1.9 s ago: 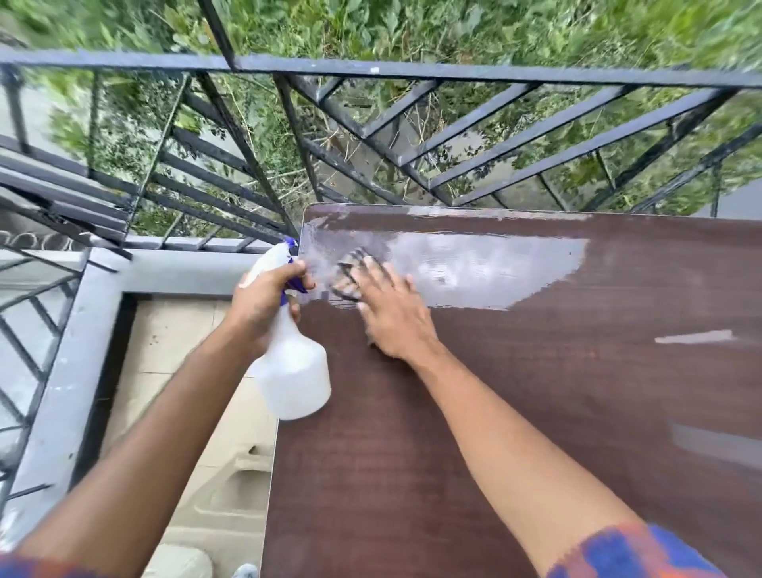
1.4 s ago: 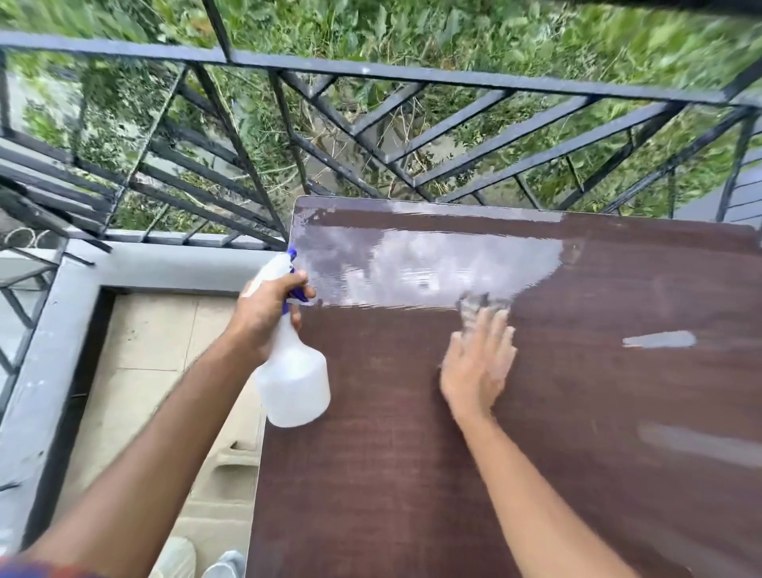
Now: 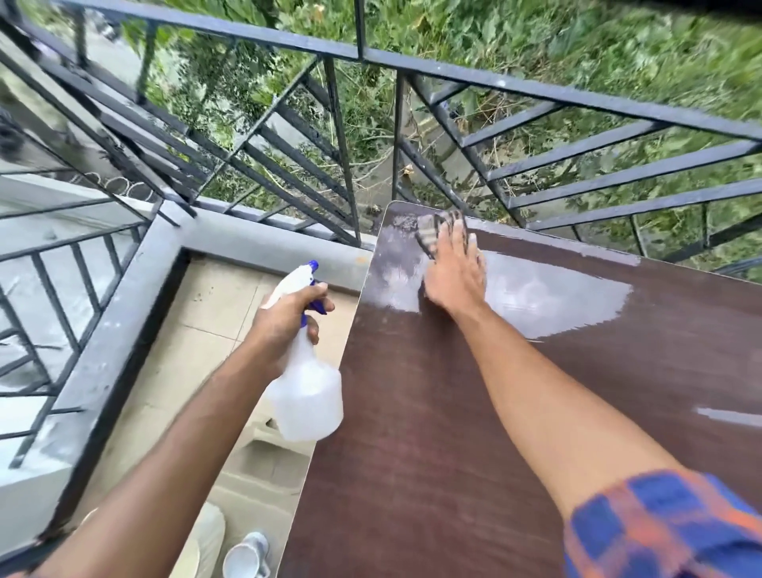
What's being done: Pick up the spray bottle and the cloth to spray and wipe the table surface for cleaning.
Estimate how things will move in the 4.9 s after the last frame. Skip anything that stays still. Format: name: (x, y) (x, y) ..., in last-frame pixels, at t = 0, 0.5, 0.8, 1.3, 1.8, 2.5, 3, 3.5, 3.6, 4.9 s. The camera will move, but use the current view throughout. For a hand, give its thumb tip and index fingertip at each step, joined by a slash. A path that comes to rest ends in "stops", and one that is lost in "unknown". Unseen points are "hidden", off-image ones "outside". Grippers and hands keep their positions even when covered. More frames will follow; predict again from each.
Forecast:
white spray bottle with blue nozzle: (304, 372) (301, 369) (285, 393) (274, 533) outside outside outside (453, 523) (449, 494) (521, 389)
checkered cloth: (438, 234) (393, 287) (386, 230) (393, 389) outside outside outside (572, 414) (646, 414) (761, 305)
left hand: (322, 287)/(320, 278) (319, 287)/(314, 276) (302, 307)/(305, 309) (306, 423)/(303, 395) outside outside (559, 571)/(571, 568) (499, 434)/(501, 437) (492, 409)/(493, 413) (555, 322)/(562, 317)
right hand: (435, 269)/(449, 226) (413, 321)/(400, 282) (390, 266)/(392, 222) outside/(300, 533) outside outside outside (566, 452)/(581, 412) (628, 443)/(660, 416) (738, 328)/outside

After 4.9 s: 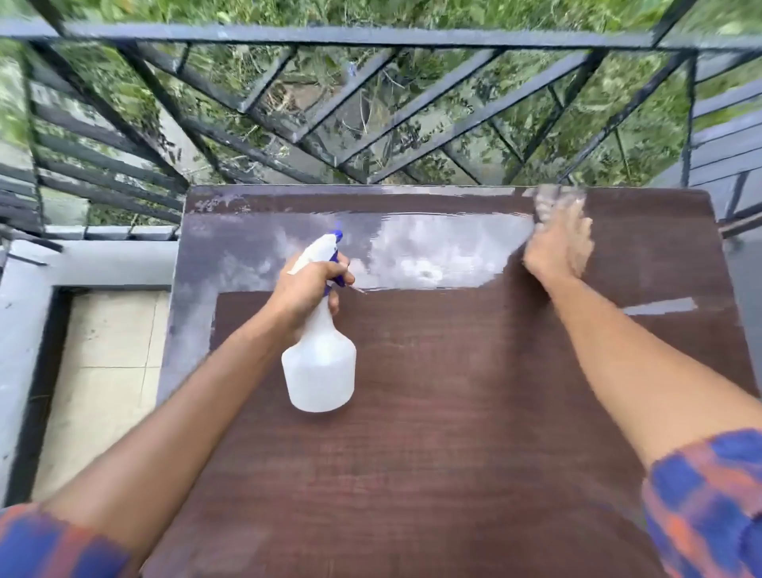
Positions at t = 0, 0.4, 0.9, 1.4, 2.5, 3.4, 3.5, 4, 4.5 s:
white spray bottle with blue nozzle: (319, 343) (447, 340) (505, 384) (507, 456) outside outside outside outside outside
checkered cloth: (557, 205) (552, 198) (650, 280) (646, 311) (638, 369) (455, 548) (471, 558) (697, 540) (758, 439)
left hand: (340, 270)/(345, 264) (464, 262)/(471, 262) (528, 308)/(536, 308) (528, 371)/(540, 354) (411, 498)/(418, 499) (432, 557)/(440, 561) (441, 560)/(449, 564) (518, 563)/(529, 563) (610, 549)/(621, 552)
right hand: (543, 231)/(568, 202) (558, 226)/(568, 189) (632, 313)/(655, 283) (650, 344)/(654, 312) (629, 407)/(646, 370) outside/(465, 554) outside/(481, 563) outside/(709, 547) (755, 478)/outside

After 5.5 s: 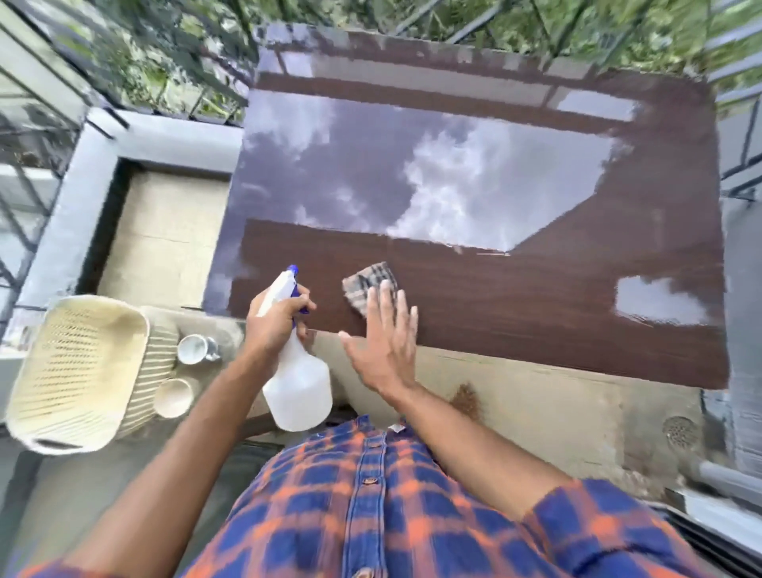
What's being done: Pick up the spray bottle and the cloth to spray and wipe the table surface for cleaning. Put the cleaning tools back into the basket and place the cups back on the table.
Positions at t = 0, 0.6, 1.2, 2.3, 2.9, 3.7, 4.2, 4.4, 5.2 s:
white spray bottle with blue nozzle: (294, 366) (140, 403) (40, 416) (96, 391) stops
checkered cloth: (370, 287) (184, 305) (96, 338) (124, 343) stops
cream cup: (175, 397) (175, 397) (175, 397) (175, 397) (181, 395) (99, 396) (210, 231) (268, 165) (330, 59)
white mug: (196, 349) (196, 349) (196, 349) (196, 349) (195, 352) (160, 336) (337, 202) (404, 166) (397, 59)
left hand: (305, 305)/(307, 300) (101, 345)/(95, 339) (1, 386)/outside (107, 419)/(78, 425) (196, 400)/(162, 389) (116, 382)/(72, 393) (236, 228)/(194, 215) (294, 163)/(259, 151) (348, 72)/(323, 38)
right hand: (343, 337)/(375, 292) (204, 323)/(187, 315) (89, 344)/(84, 342) (142, 330)/(147, 332) (194, 375)/(185, 342) (145, 352)/(163, 316) (328, 212)/(332, 198) (390, 171)/(404, 149) (386, 70)/(399, 46)

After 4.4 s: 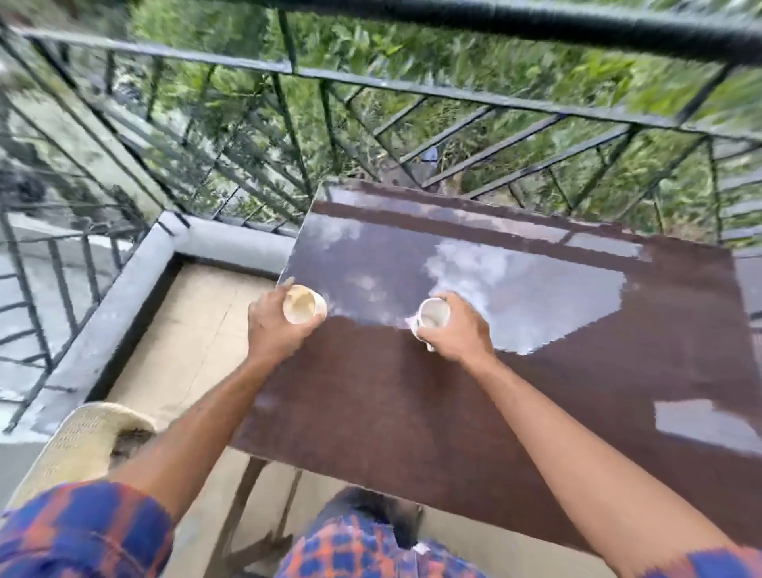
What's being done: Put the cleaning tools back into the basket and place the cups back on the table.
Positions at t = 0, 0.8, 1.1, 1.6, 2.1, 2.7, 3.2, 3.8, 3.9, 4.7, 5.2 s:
cream cup: (304, 306) (371, 209) stops
white mug: (430, 317) (429, 215) stops
clear drinking glass: (136, 576) (136, 576) (136, 576) (136, 576) (136, 576) (136, 576) (147, 568) (118, 566) (140, 523) (455, 290) (494, 221)
clear patterned drinking glass: (170, 522) (170, 522) (170, 522) (170, 522) (170, 522) (170, 522) (170, 520) (180, 478) (224, 447) (549, 322) (560, 243)
left hand: (327, 313)/(298, 291) (386, 222)/(367, 193) (390, 215)/(365, 189) (289, 315)/(284, 306) (194, 564)/(183, 556) outside (177, 557)/(123, 575) (158, 555)/(85, 567) (184, 518)/(117, 516) (471, 313)/(448, 266) (509, 238)/(486, 204)
right hand: (416, 323)/(430, 300) (419, 223)/(432, 203) (413, 223)/(442, 198) (425, 318)/(426, 322) (266, 455)/(270, 454) (172, 548)/(166, 490) (171, 550)/(171, 496) (164, 522)/(182, 444) (208, 489)/(225, 416) (524, 332)/(566, 305) (534, 250)/(576, 232)

